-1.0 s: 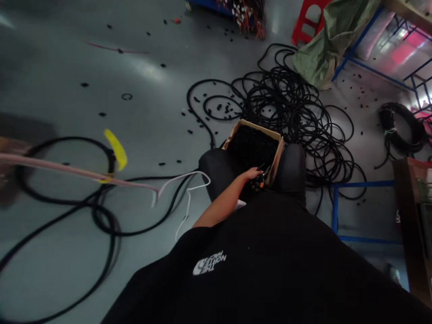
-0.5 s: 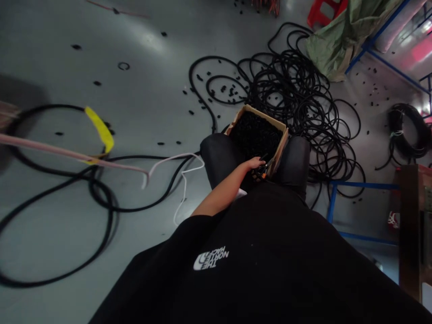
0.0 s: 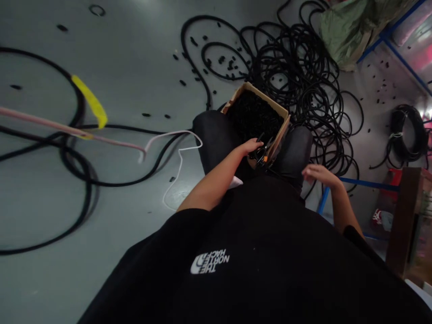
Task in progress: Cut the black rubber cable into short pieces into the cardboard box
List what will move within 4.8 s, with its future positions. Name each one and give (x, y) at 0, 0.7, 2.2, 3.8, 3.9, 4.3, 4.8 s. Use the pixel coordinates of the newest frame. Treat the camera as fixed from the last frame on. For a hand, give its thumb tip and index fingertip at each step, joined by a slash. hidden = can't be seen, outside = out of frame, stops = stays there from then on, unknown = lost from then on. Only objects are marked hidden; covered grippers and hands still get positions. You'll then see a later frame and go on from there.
black and orange scissors: (265, 152) (261, 149) (286, 158) (265, 170) (263, 170) (267, 158) (258, 153)
black rubber cable: (259, 144) hidden (277, 149) (208, 120) (210, 119) (238, 135) (249, 144)
white power bank: (235, 182) (235, 182) (214, 197) (230, 191) stops
right hand: (300, 172)/(300, 174) (255, 161)/(259, 152) (209, 200)/(209, 199) (256, 183)/(261, 173) (255, 183)/(259, 172) (264, 169)/(266, 156) (254, 156)/(259, 149)

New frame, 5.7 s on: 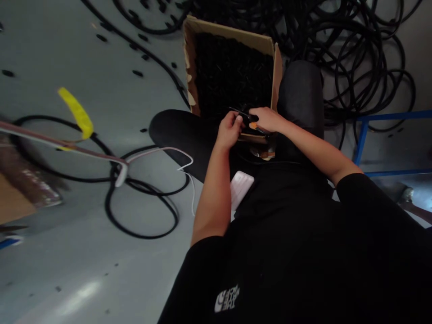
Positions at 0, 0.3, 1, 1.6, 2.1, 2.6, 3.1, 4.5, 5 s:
black and orange scissors: (249, 119) (253, 122) (256, 116) (251, 118) (257, 119) (258, 116) stops
black rubber cable: (242, 115) (245, 118) (237, 121) (240, 124) (240, 127) (237, 125) (235, 121) (239, 124) (235, 121)
left hand: (242, 114)/(241, 120) (247, 115)/(245, 124) (240, 107)/(236, 112) (247, 109)/(236, 117) (246, 113)/(239, 123) (243, 108)/(240, 119) (237, 107)/(237, 112) (246, 110)/(236, 115) unknown

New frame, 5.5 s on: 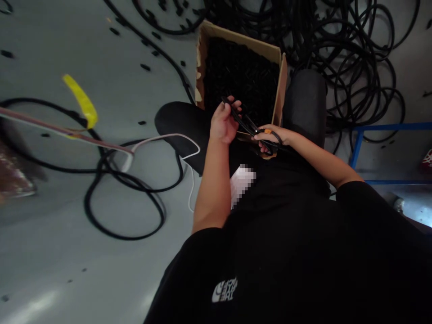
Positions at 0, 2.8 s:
black and orange scissors: (261, 131) (263, 105)
right hand: (247, 137)/(254, 137) (252, 112)/(260, 112)

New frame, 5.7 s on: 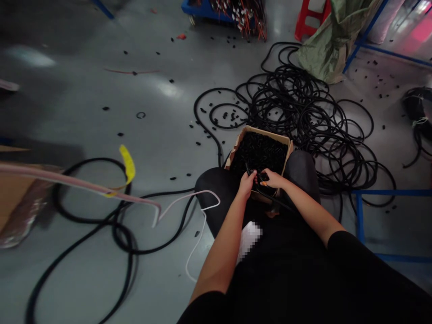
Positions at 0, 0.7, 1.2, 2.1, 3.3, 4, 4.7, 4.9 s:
black and orange scissors: (262, 178) (262, 179) (262, 179) (261, 180) (267, 201) (274, 186) (267, 177) (268, 176)
black rubber cable: hidden (250, 177) (250, 175) (250, 175) (249, 192) (245, 175) (256, 173) (257, 175)
right hand: (260, 185)/(261, 175) (261, 186)/(261, 176) (262, 185)/(261, 176) (260, 185)/(261, 177) (260, 208)/(263, 199) (267, 194)/(269, 184) (264, 183)/(265, 178) (262, 182)/(265, 179)

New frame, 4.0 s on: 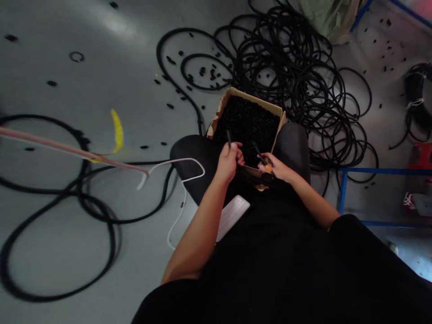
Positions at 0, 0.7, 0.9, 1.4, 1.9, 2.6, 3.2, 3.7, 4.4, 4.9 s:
black and orange scissors: (263, 161) (256, 151) (257, 150) (259, 152) (261, 151) (256, 151) (257, 154) (254, 154) (247, 158) (268, 101)
black rubber cable: (231, 147) (243, 146) (245, 149) (245, 150) (239, 156) (239, 141) (244, 142) (243, 139) (219, 120) (192, 99)
left hand: (234, 137)/(236, 145) (246, 146)/(242, 145) (249, 149)/(245, 147) (247, 146)/(247, 148) (245, 139)/(242, 146) (246, 134)/(239, 141) (257, 141)/(247, 145) (254, 139)/(248, 142) unknown
right hand: (255, 168)/(258, 158) (252, 157)/(254, 152) (250, 156)/(253, 153) (258, 157)/(255, 156) (255, 155)/(256, 153) (246, 159)/(252, 155) (243, 157)/(253, 150) (257, 162)/(258, 152) (251, 167)/(248, 156) (256, 107)/(259, 94)

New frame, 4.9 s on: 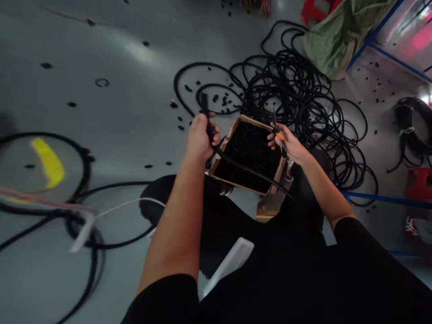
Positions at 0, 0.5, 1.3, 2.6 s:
black and orange scissors: (278, 133) (271, 171) (266, 179) (271, 185)
black rubber cable: (211, 131) (246, 164) (257, 171) (255, 183)
left hand: (210, 110)/(213, 121) (248, 165)/(247, 169) (258, 174)/(258, 172) (263, 177)/(256, 189)
right hand: (268, 139)/(270, 127) (266, 179)/(261, 168) (260, 183)/(261, 172) (263, 188)/(261, 184)

